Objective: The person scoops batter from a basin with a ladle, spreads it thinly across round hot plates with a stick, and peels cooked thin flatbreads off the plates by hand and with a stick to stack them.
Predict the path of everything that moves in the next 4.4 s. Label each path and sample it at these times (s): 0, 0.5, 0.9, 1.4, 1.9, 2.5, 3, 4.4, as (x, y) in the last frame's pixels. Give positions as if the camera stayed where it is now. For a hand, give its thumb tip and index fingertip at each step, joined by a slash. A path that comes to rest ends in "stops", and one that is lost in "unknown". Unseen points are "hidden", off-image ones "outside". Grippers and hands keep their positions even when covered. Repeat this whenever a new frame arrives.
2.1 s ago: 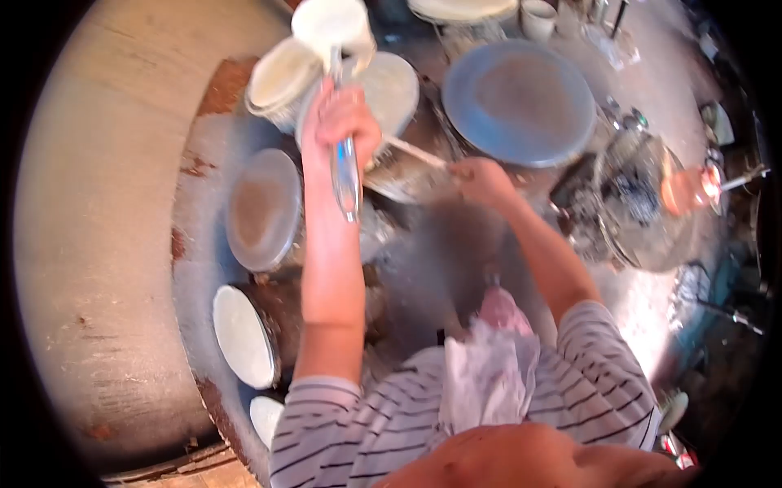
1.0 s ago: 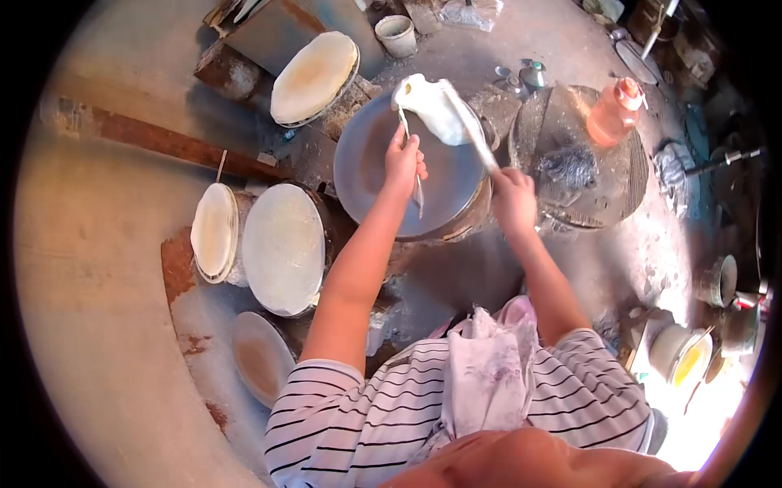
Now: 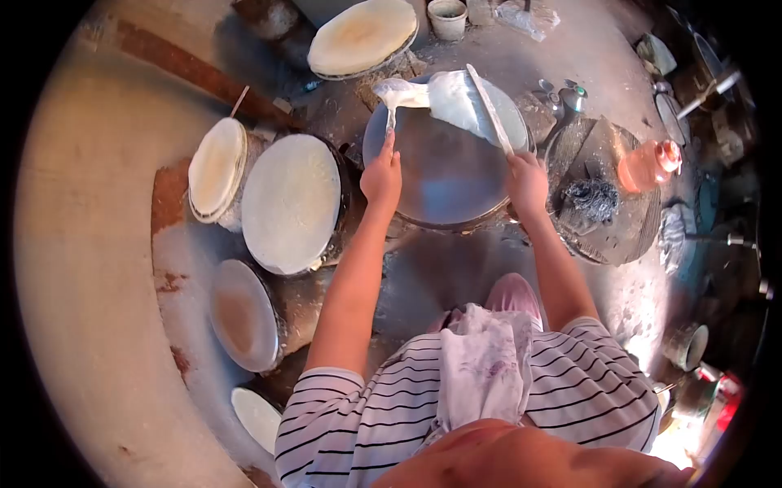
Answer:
metal ladle: (390, 132) (390, 172) (409, 173) (430, 188) (396, 223) (436, 225) (358, 281) (439, 227)
long flat spreading stick: (495, 120) (440, 119) (440, 126) (444, 137) (443, 135) (505, 137) (401, 220) (517, 181)
left hand: (398, 154)/(392, 131) (399, 173)/(382, 162) (405, 193)/(413, 179) (429, 208)/(450, 229) (399, 238)/(415, 255) (442, 224)/(433, 222) (354, 284)/(363, 318) (435, 230)/(434, 249)
right hand: (510, 166)/(502, 155) (489, 142)/(475, 137) (479, 140)/(465, 137) (491, 140)/(478, 140) (489, 124)/(478, 123) (540, 136)/(528, 132) (442, 255)/(439, 240) (541, 223)/(536, 210)

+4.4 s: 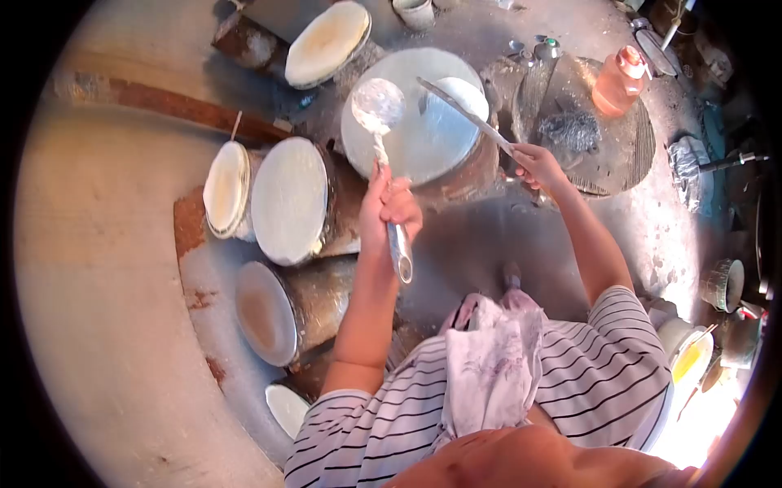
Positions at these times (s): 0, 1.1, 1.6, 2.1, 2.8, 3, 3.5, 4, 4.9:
metal ladle: (382, 161) (423, 152) (276, 285) (252, 318) (237, 323) (235, 331) (235, 360) (254, 353) (253, 359)
long flat spreading stick: (479, 123) (454, 157) (438, 157) (275, 292) (252, 298) (242, 290) (241, 303) (231, 292) (245, 324)
left hand: (382, 166)/(382, 180) (427, 147)/(427, 162) (274, 287)/(281, 309) (244, 314)/(246, 317) (241, 323)/(235, 318) (244, 334)/(234, 330) (237, 362)/(238, 364) (255, 357)/(255, 357) (256, 365)/(251, 364)
right hand: (513, 157)/(507, 148) (475, 185)/(471, 177) (476, 201)/(471, 186) (299, 309)/(290, 301) (276, 311)/(269, 308) (267, 303)/(259, 301) (264, 297)/(259, 300) (246, 278)/(243, 283) (247, 292)/(245, 300)

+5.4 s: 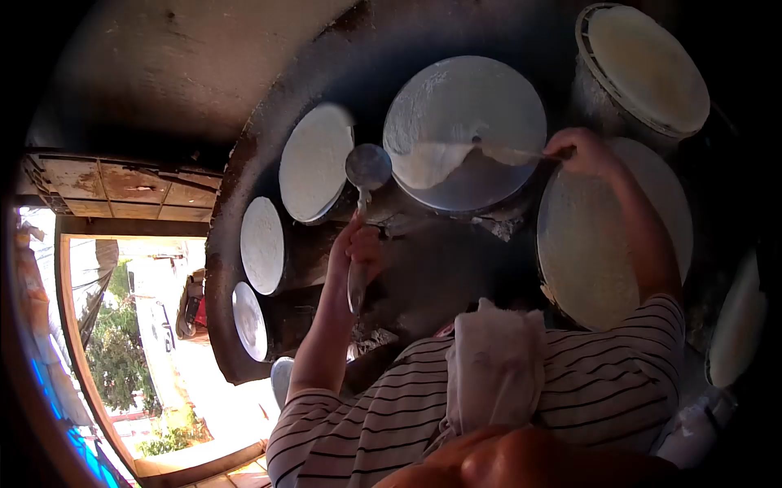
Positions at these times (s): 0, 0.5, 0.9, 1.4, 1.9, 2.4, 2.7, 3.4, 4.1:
metal ladle: (362, 213) (298, 212) (261, 248) (287, 245) (380, 214) (406, 177) (415, 175) (224, 323) (239, 311)
long flat spreading stick: (495, 150) (400, 201) (401, 232) (452, 249) (502, 205) (518, 210) (515, 222) (342, 297) (255, 309)
left hand: (360, 210)/(355, 225) (298, 211)/(294, 233) (260, 243)/(256, 259) (290, 241)/(281, 256) (374, 213)/(357, 234) (409, 168)/(394, 184) (418, 166)/(410, 178) (227, 327)/(235, 343) (240, 314)/(237, 306)
right hand: (559, 162)/(543, 151) (413, 232)/(420, 217) (392, 247)/(405, 234) (447, 272)/(455, 259) (496, 243)/(503, 228) (512, 243)/(521, 231) (502, 269)/(509, 258) (355, 320)/(352, 302) (265, 321)/(260, 312)

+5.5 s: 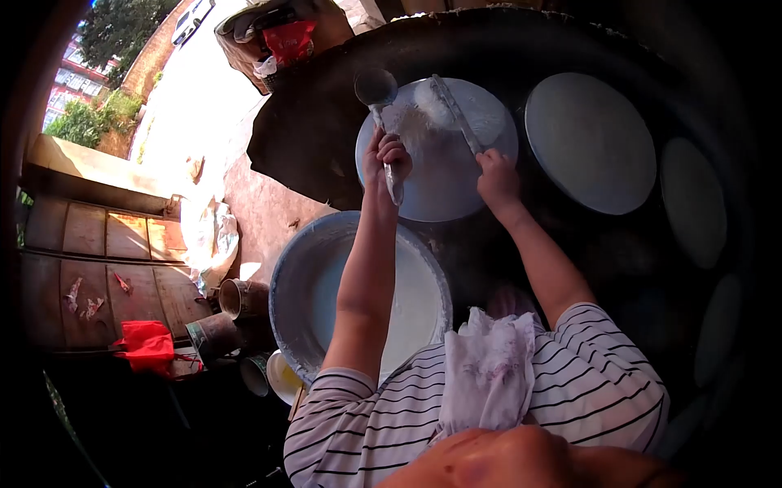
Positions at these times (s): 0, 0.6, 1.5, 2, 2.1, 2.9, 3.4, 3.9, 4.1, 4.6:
metal ladle: (382, 129) (386, 138) (386, 175) (378, 215) (375, 211) (406, 183) (308, 304) (320, 302) (337, 289) (435, 189)
long flat spreading stick: (462, 124) (428, 124) (426, 130) (434, 163) (428, 140) (496, 186) (426, 253) (466, 249) (510, 233) (531, 198)
left hand: (377, 126)/(376, 140) (383, 146)/(389, 167) (388, 182)/(376, 168) (394, 216)/(372, 206) (393, 216)/(368, 204) (406, 201)/(400, 193) (327, 315)/(293, 280) (345, 318)/(308, 280) (363, 307)/(329, 266) (458, 207)/(424, 170)
right hand: (484, 167)/(478, 158) (466, 157)/(456, 150) (474, 134)/(463, 133) (488, 137)/(474, 139) (488, 128)/(473, 130) (553, 184)/(544, 182) (436, 281)/(438, 271) (487, 266)/(483, 254) (528, 265)/(522, 252) (549, 234)/(542, 224)

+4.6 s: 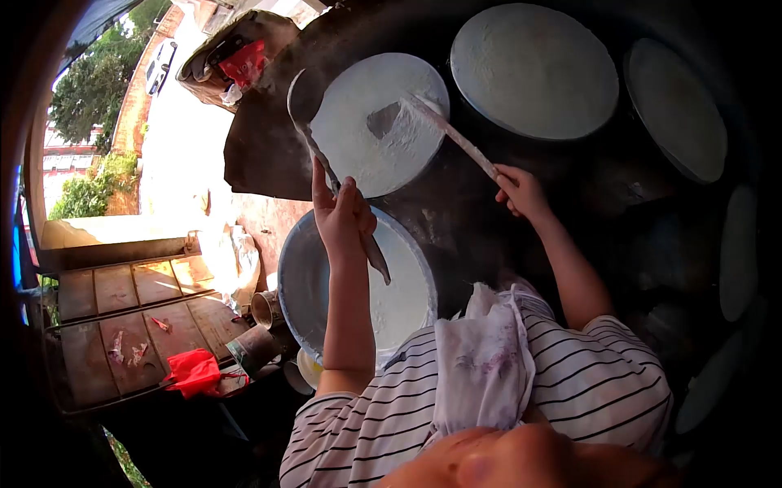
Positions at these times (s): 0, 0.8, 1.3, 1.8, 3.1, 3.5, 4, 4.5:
metal ladle: (330, 173) (321, 137) (311, 163) (374, 177) hidden hidden hidden hidden
long flat spreading stick: (467, 146) (427, 118) (411, 110) (415, 177) (623, 79) (627, 65) outside hidden
thin round flatbread: (534, 71) (534, 71) (534, 71) (534, 71) (530, 69) (533, 63) (539, 21) (684, 88)
left hand: (351, 182)/(321, 159) (331, 141)/(316, 119) (305, 159)/(304, 169) (370, 168)/(371, 182) (545, 134)/(550, 113) (535, 99)/(541, 93) outside (698, 120)/(704, 118)
right hand: (495, 178)/(488, 170) (472, 151)/(465, 136) (452, 132)/(441, 124) (453, 210)/(447, 196) (653, 146)/(653, 136) (657, 132)/(655, 125) (618, 37)/(627, 36) (742, 139)/(743, 142)

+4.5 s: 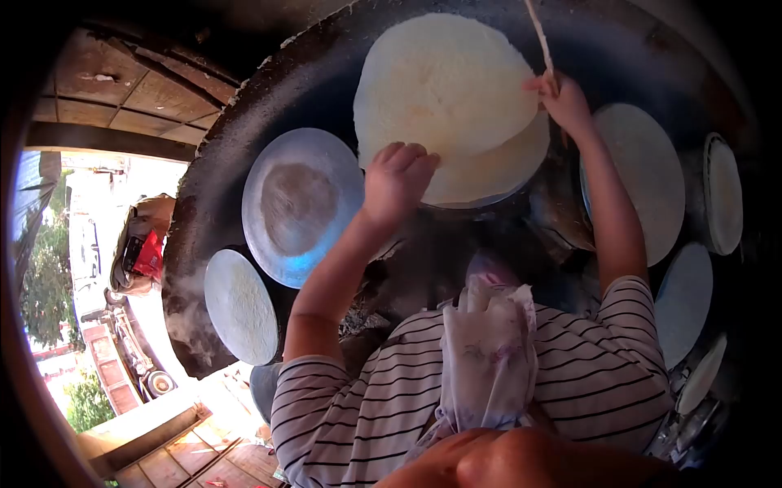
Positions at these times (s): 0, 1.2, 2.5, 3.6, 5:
long flat spreading stick: (545, 51) (548, 23) (749, 254) (349, 351) (307, 382)
thin round flatbread: (445, 88) (464, 28) (728, 206) hidden hidden
thin round flatbread: (477, 171) (503, 30) (727, 208) hidden hidden
left hand: (425, 169)/(429, 161) (450, 14)/(448, 9) (735, 207)/(738, 202) (323, 365)/(325, 367) (311, 383)/(311, 380)
right hand: (542, 84)/(543, 90) (550, 51)/(536, 33) (729, 246)/(729, 251) (390, 357)/(378, 346) (320, 386)/(314, 379)

